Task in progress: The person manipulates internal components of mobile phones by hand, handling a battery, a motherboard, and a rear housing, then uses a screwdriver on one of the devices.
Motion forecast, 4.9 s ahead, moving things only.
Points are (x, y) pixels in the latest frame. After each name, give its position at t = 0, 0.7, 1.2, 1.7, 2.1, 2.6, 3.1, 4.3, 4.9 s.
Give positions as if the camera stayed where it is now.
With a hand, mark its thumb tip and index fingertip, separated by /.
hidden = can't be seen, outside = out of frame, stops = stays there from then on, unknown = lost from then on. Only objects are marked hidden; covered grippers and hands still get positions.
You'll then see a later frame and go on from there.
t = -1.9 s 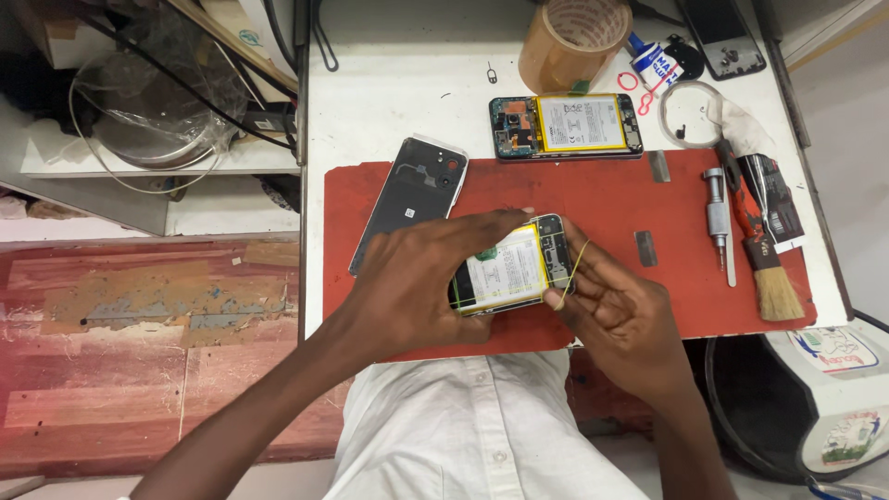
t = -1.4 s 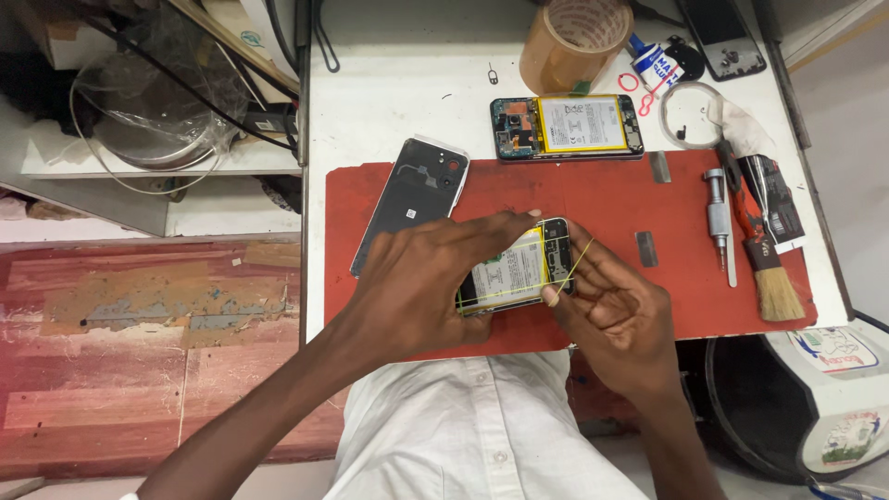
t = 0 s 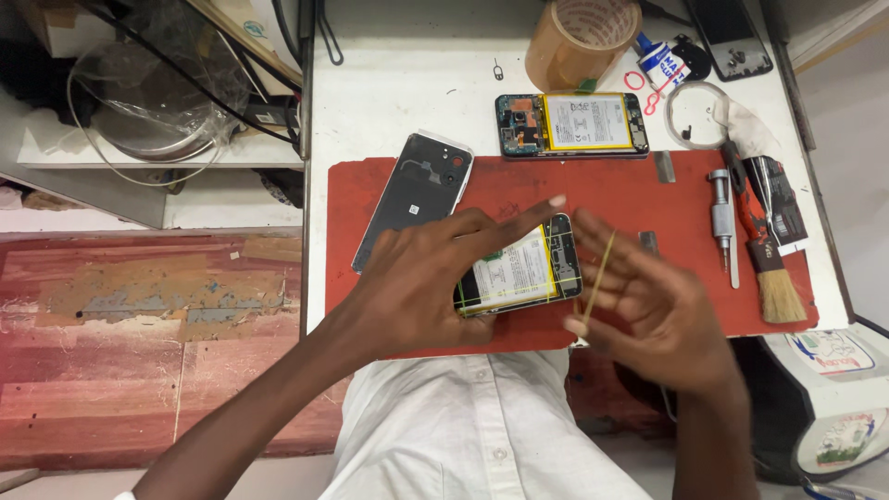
opened phone with white and yellow battery: (517, 269) (545, 318) (525, 262) (589, 286) (565, 336) (534, 303) (527, 290) (467, 308) (472, 217)
yellow-green rubber band: (599, 281) (540, 301) (594, 333) (664, 298) (571, 319) (534, 304) (528, 291) (476, 314) hidden
left hand: (479, 331)/(534, 209) (508, 318)/(569, 294) (539, 317)/(534, 234) (591, 340)/(547, 242) (507, 366)/(554, 303) (487, 356)/(531, 256) (496, 349)/(517, 245) (441, 356)/(485, 257) (448, 294)/(402, 192)
right hand: (572, 314)/(581, 214) (527, 379)/(521, 273) (734, 416)/(660, 400) (581, 327)/(689, 173) (555, 368)/(552, 288) (595, 309)/(575, 281) (573, 343)/(582, 232) (509, 363)/(512, 263) (467, 304)/(519, 230)

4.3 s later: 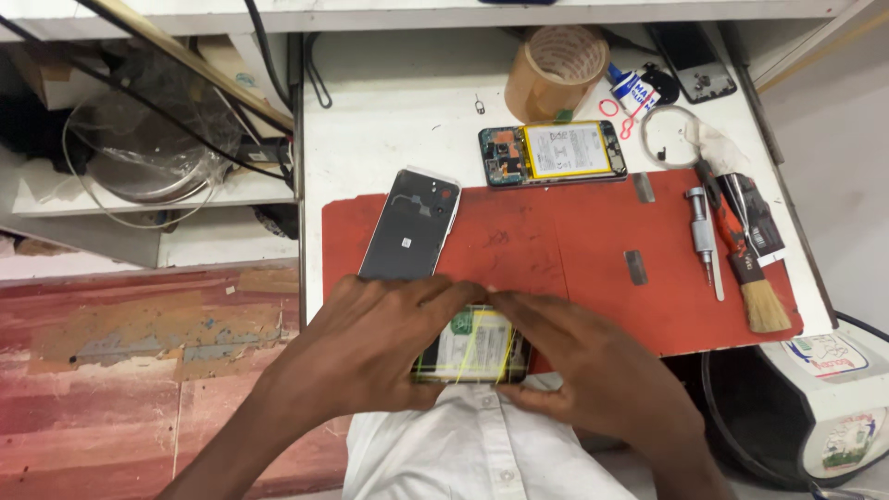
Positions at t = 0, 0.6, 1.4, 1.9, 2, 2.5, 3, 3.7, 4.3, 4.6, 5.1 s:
opened phone with white and yellow battery: (458, 344) (457, 259) (408, 226) (414, 213) (412, 214) (407, 208) (401, 215) (388, 254) stops
black rear phone housing: hidden outside outside outside outside outside outside (500, 20) (439, 110) (445, 158) (442, 204)
opened blue phone with orange flex cable: hidden (500, 39) (500, 39) (500, 39) (500, 39) (500, 39) (500, 39) (500, 39) (500, 39) (500, 39) (536, 16)
left hand: (436, 392)/(474, 291) (439, 331)/(390, 233) (433, 260)/(369, 177) (440, 250)/(382, 180) (439, 250)/(382, 180) (432, 246)/(382, 175) (427, 255)/(390, 174) (443, 108)/(444, 78) (422, 126)/(439, 120) (427, 169)/(435, 156) (423, 220)/(431, 208)
right hand: (503, 394)/(500, 295) (458, 338)/(504, 263) (558, 194)/(570, 143) outside outside outside outside (575, 66)/(561, 63) (529, 106)/(538, 86) (515, 21)/outside (576, 68)/(575, 19)

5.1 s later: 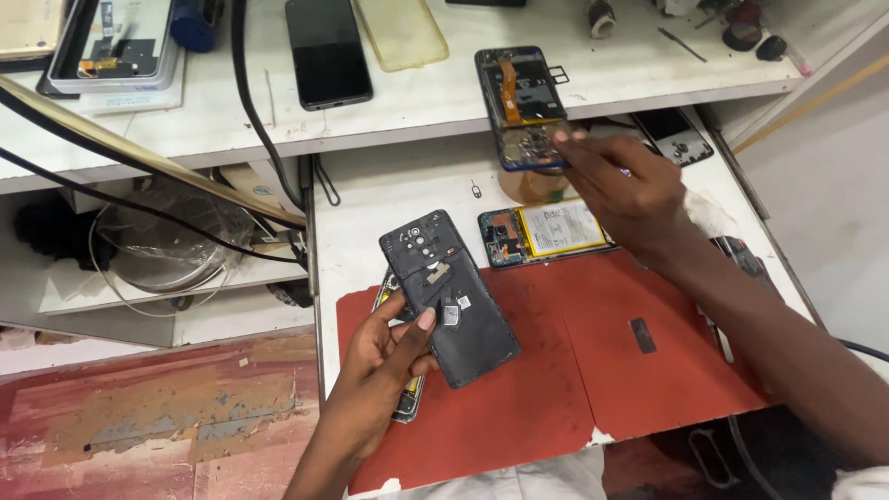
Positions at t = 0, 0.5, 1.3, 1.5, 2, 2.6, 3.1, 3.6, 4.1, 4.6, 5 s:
black rear phone housing: (449, 297) (482, 348) (497, 393) (496, 393) (491, 393) (491, 429) stops
opened blue phone with orange flex cable: (522, 108) (642, 208) (755, 318) (752, 323) (700, 372) outside (574, 421) (572, 425) (579, 428) (557, 428) (539, 417)
black Mi phone battery: (522, 92) (630, 172) (741, 280) (736, 286) (671, 336) (606, 496) (558, 412) (556, 420) (564, 426) (548, 428) (559, 437)
left hand: (432, 314)/(438, 295) (463, 355)/(450, 312) (472, 382)/(450, 335) (466, 371)/(449, 332) (454, 363)/(447, 356) (599, 483)/(619, 443) (519, 381)/(544, 344) (518, 374)/(544, 344) (531, 387)/(553, 357) (515, 390)/(523, 335) (508, 380)/(499, 321)
right hand: (563, 164)/(558, 130) (722, 238)/(725, 232) (845, 346)/(857, 345) (838, 347)/(860, 345) (790, 345)/(807, 353) (714, 416)/(690, 376) (641, 370)/(596, 328) (610, 371)/(588, 330) (610, 374)/(602, 317) (566, 392)/(584, 363) (600, 401)/(617, 389)

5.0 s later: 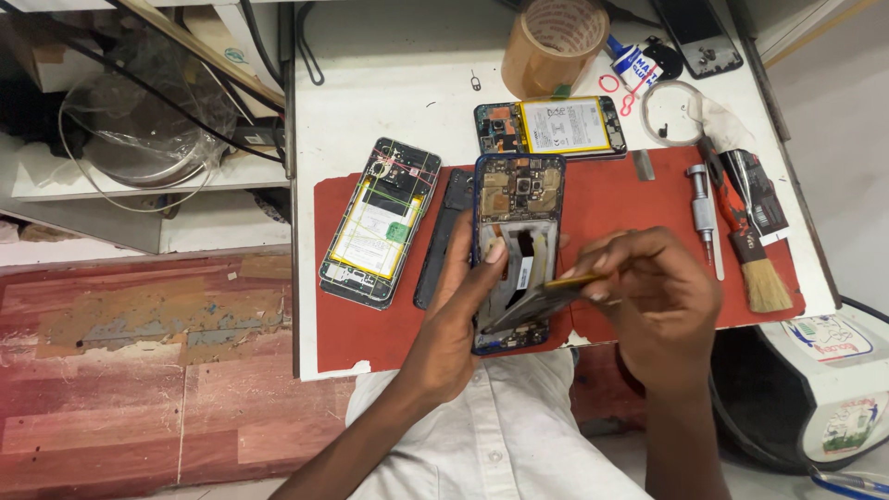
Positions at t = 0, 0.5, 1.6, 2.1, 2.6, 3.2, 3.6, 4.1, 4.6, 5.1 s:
opened blue phone with orange flex cable: (517, 254) (509, 259) (521, 269) (538, 285) (531, 280) (545, 290) stops
black Mi phone battery: (539, 303) (671, 249) hidden (646, 269) stops
left hand: (491, 246)/(489, 199) (521, 295)/(498, 202) (525, 322)/(468, 207) (562, 341)/(492, 200) (552, 336)/(479, 200) (550, 331)/(499, 201) (551, 331)/(499, 201) (556, 336)/(509, 201) stops
right hand: (588, 278)/(607, 264) (714, 192)/(711, 198) (571, 281)/(578, 211) (607, 231)/(607, 176) (532, 291)/(588, 172) (557, 269)/(588, 173) (551, 271)/(586, 176) (561, 274)/(588, 181) (554, 272)/(589, 177) (554, 271)/(591, 178)

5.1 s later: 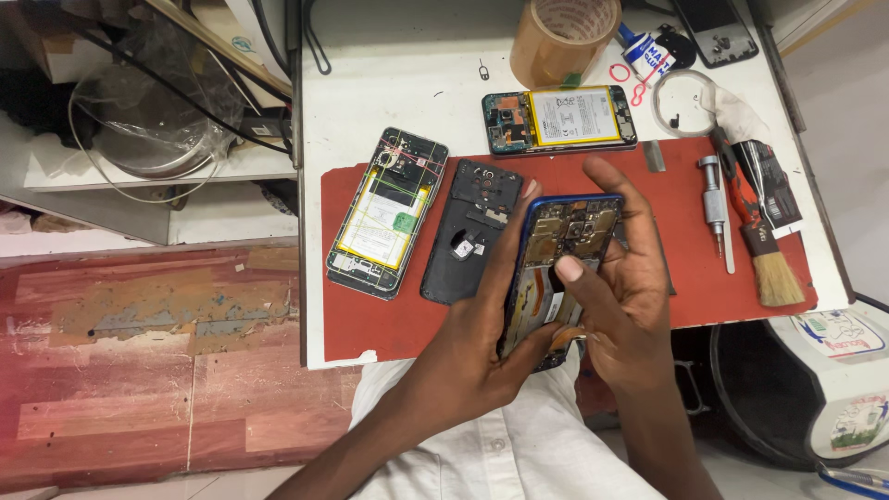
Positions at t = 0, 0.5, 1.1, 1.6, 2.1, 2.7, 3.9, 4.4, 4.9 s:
opened blue phone with orange flex cable: (558, 283) (560, 281) (554, 282) (532, 280) (533, 280) (518, 274) (515, 270) stops
black Mi phone battery: (665, 264) (665, 264) (665, 264) (665, 264) (665, 264) (640, 257) (561, 281) (546, 279) (525, 297)
left hand: (563, 334)/(513, 192) (563, 331)/(518, 203) (554, 318)/(511, 198) (543, 292)/(497, 203) (537, 280)/(505, 206) (528, 275)/(492, 206) (479, 246)/(485, 206) (455, 248)/(467, 207) (457, 249)/(472, 206)
right hand: (562, 264)/(600, 168) (566, 261)/(598, 184) (556, 262)/(587, 178) (559, 277)/(574, 174) (604, 262)/(576, 182) (624, 252)/(670, 212) (590, 280)/(594, 232) (588, 266)/(578, 227) (565, 275)/(546, 237)

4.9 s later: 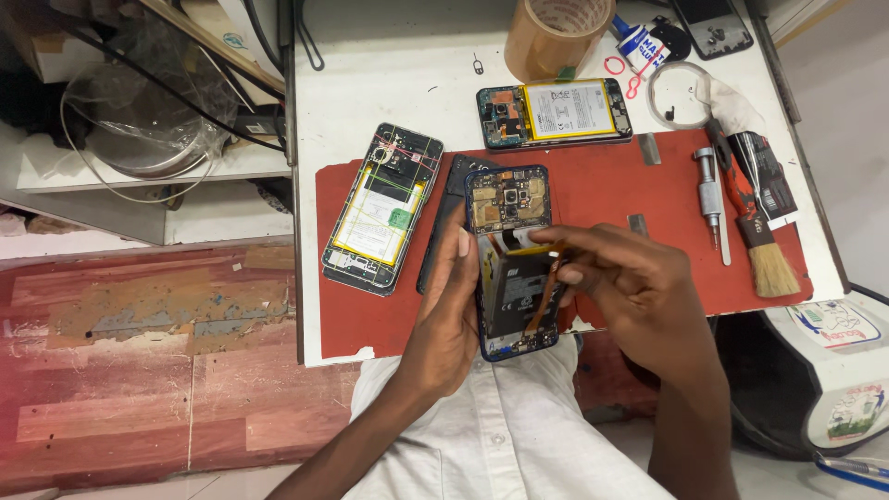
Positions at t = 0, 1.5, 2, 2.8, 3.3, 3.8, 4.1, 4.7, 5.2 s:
black Mi phone battery: (524, 290) (509, 290) (505, 289) (509, 292) stops
left hand: (455, 245)/(469, 202) (494, 250)/(482, 200) (529, 275)/(489, 210) (533, 277)/(498, 210) (537, 280)/(499, 210) (539, 284)/(500, 207) (536, 281)/(495, 205) (533, 281)/(493, 204) (503, 257)/(497, 209)
right hand: (564, 270)/(544, 232) (577, 243)/(553, 191) (545, 249)/(552, 194) (543, 236)/(539, 204) (557, 240)/(545, 204) (548, 238)/(544, 203) (544, 243)/(543, 207) (537, 240)/(535, 205) (546, 243)/(539, 205)

